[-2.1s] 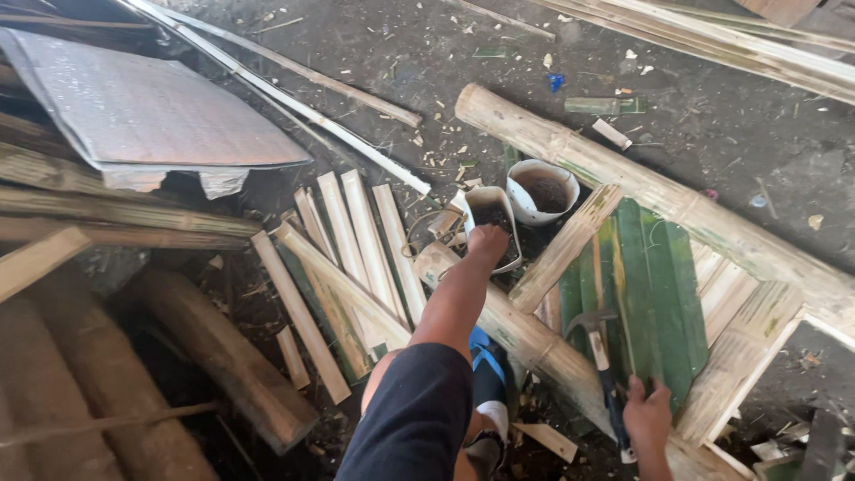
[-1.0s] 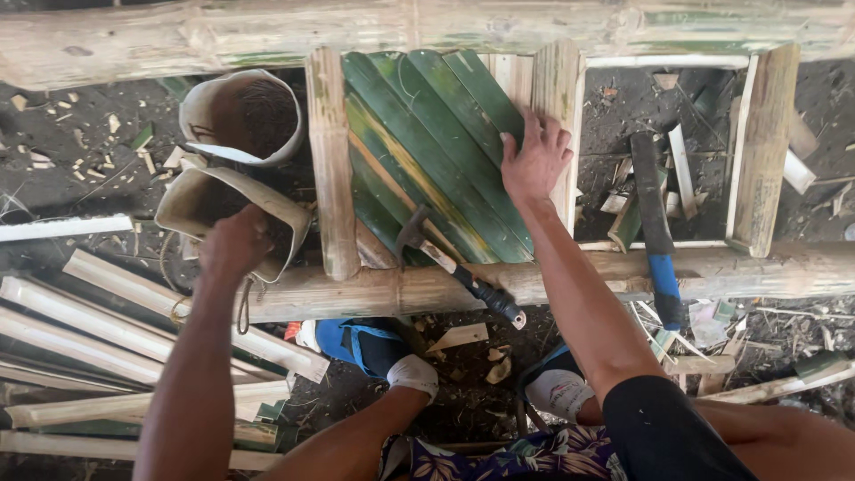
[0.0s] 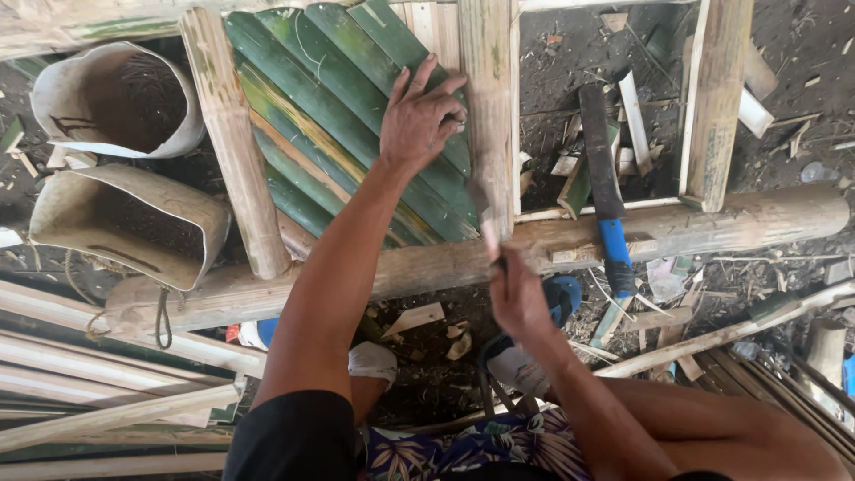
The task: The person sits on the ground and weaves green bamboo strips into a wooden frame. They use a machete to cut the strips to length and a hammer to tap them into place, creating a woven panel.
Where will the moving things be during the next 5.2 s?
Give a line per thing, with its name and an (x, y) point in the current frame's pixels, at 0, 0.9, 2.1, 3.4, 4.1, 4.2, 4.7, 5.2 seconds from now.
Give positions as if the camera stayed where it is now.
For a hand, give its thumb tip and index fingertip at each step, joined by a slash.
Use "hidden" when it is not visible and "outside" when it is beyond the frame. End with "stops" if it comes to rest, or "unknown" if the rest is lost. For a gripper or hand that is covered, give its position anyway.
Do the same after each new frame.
claw hammer with black grip: (492, 243) (514, 175) (486, 173) (441, 75) (457, 41) (444, 42) (467, 30) (448, 22)
left hand: (458, 126)/(456, 121) (446, 116)/(458, 103) (175, 219)/(178, 217) (346, 1)/outside (348, 6)/outside (350, 8)/outside (345, 24)/outside unknown
right hand: (495, 265)/(493, 251) (510, 202)/(519, 189) (483, 194)/(492, 194) (443, 102)/(449, 87) (468, 52)/(471, 43) (467, 54)/(472, 46) (478, 37)/(485, 31) (480, 17)/(485, 19)

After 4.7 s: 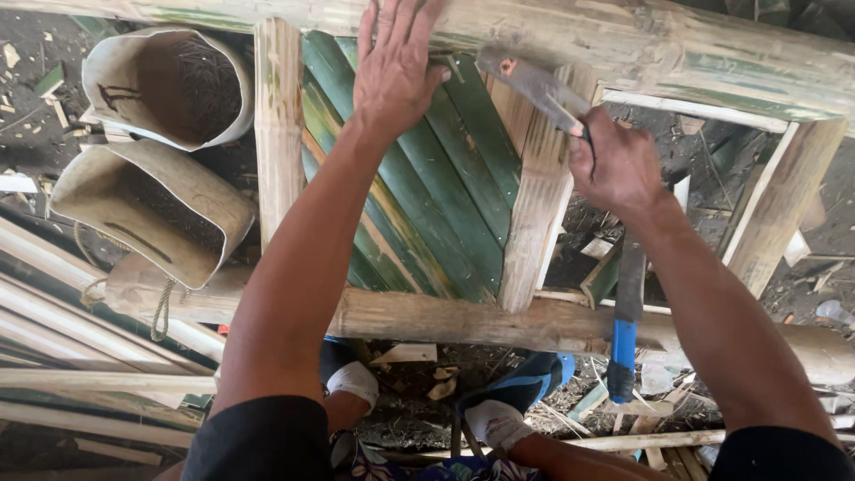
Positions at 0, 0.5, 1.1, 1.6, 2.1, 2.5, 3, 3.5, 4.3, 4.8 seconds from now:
claw hammer with black grip: (566, 118) (544, 96) (561, 102) (541, 90) (453, 227) (431, 258) stops
machete with blue handle: (629, 291) (629, 291) (629, 291) (629, 291) (629, 291) (629, 291) (648, 294) (651, 339) (641, 344) (664, 377)
short green bamboo strip: (605, 271) (605, 271) (605, 271) (605, 271) (605, 271) (605, 271) (615, 262) (585, 303) (595, 355) (583, 346)
right hand: (576, 129)/(582, 122) (578, 101)/(581, 103) (572, 91)/(584, 83) (550, 119)/(563, 112) (466, 255)/(484, 241) (695, 242)/(698, 235) (641, 326)/(682, 313) (646, 389)/(647, 365) (614, 399)/(628, 399) (633, 454)/(655, 447)

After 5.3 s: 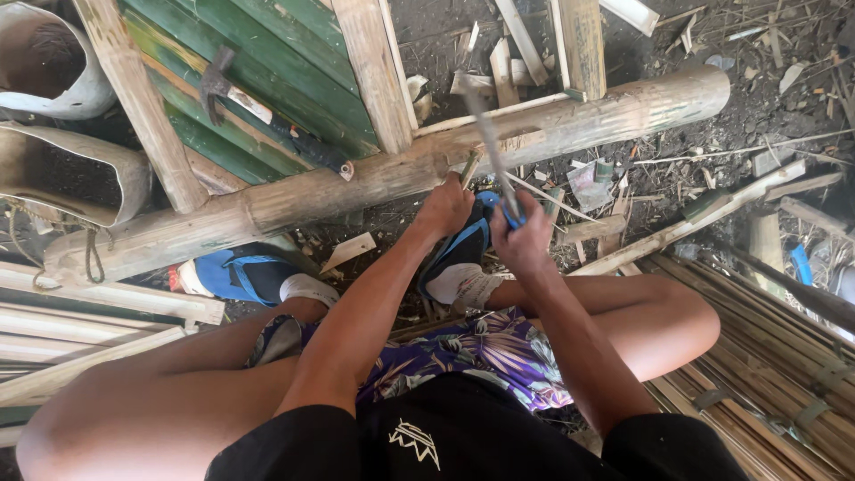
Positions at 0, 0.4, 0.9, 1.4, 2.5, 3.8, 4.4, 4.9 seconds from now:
machete with blue handle: (496, 163) (491, 129) (475, 100) outside (365, 61) (354, 66) (408, 166) (499, 138)
short green bamboo strip: (466, 174) (468, 171) (416, 142) outside outside outside outside (457, 161)
left hand: (466, 190)/(454, 185) (468, 192)/(454, 183) (412, 130)/(400, 116) (275, 6)/outside outside outside outside (451, 184)/(440, 176)
right hand: (494, 203)/(518, 187) (499, 198)/(516, 187) (455, 166)/(465, 163) (359, 3)/(371, 3) (374, 132)/(386, 104) (364, 130)/(373, 109) (409, 218)/(424, 200) (490, 208)/(504, 193)

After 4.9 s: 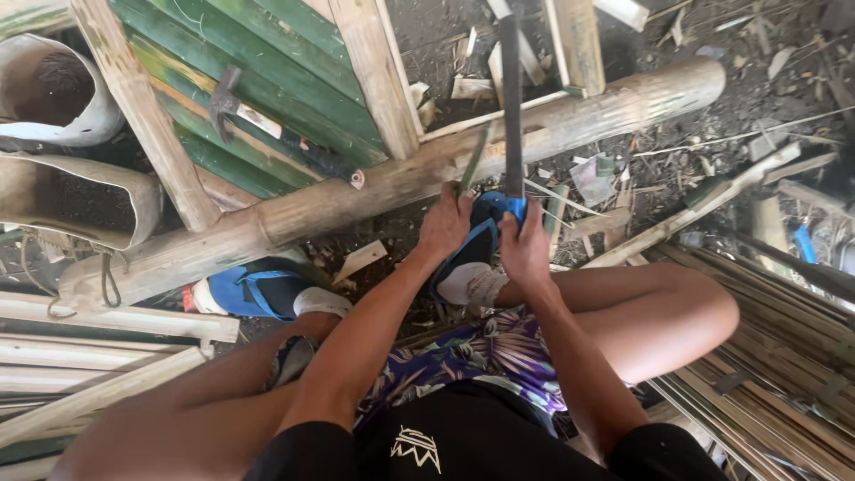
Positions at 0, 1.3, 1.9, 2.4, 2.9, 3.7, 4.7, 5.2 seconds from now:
machete with blue handle: (513, 144) (500, 114) (499, 124) (516, 119) (524, 127) (479, 143) (488, 152) (482, 132)
short green bamboo strip: (470, 167) (501, 152) (495, 163) (469, 149) (474, 144) (470, 147) (468, 153) (468, 170)
left hand: (466, 190)/(454, 182) (486, 188)/(476, 192) (477, 189)/(477, 206) (454, 167)/(452, 150) (455, 157)/(457, 151) (456, 164)/(456, 155) (452, 162)/(453, 153) (455, 170)/(460, 155)
right hand: (507, 213)/(521, 198) (517, 192)/(535, 175) (512, 193)/(528, 187) (523, 196)/(540, 191) (527, 202)/(547, 181) (500, 192)/(518, 179) stops

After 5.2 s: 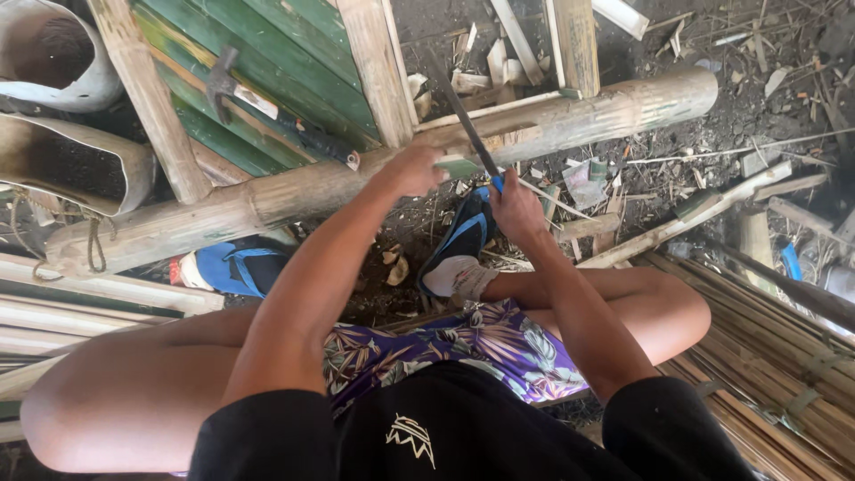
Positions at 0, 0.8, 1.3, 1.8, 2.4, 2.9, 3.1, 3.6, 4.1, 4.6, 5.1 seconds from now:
claw hammer with black grip: (277, 112) (277, 112) (277, 112) (267, 121) (379, 90) (366, 44) (354, 44) (357, 39) (379, 31) (365, 53) (373, 52)
machete with blue handle: (472, 134) (478, 96) stops
short green bamboo strip: (456, 166) outside outside outside stops
left hand: (443, 165)/(448, 151) outside (52, 181)/(52, 184) (99, 187)/(85, 189) (241, 20)/(242, 13) outside outside outside outside (163, 91)/(167, 93) (113, 186)/(118, 186)
right hand: (490, 187)/(508, 176) (384, 34)/(391, 4) outside (268, 137)/(272, 107) (367, 103)/(374, 97) (357, 54)/(367, 46) (349, 52)/(359, 52) (355, 52)/(363, 50) (356, 43)/(362, 47) (354, 65)/(364, 71) (361, 63)/(371, 75)

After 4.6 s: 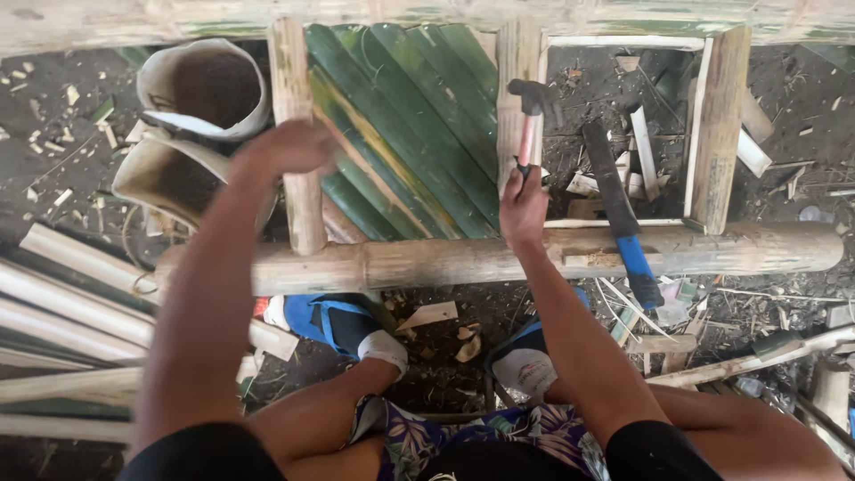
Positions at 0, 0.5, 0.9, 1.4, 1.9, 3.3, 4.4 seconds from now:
claw hammer with black grip: (525, 158) (536, 161) (538, 160) (529, 160) (518, 135) (568, 92) (482, 215)
left hand: (329, 159)/(327, 156) (240, 221)/(243, 220) (233, 222)/(230, 213) (395, 111)/(400, 109) (470, 35)/(467, 28) (447, 61)/(448, 30) (403, 127)/(396, 102)
right hand: (516, 170)/(521, 175) (526, 173)/(528, 182) (527, 173)/(532, 177) (519, 171)/(525, 175) (518, 148)/(517, 149) (539, 101)/(531, 96) (487, 221)/(476, 225)

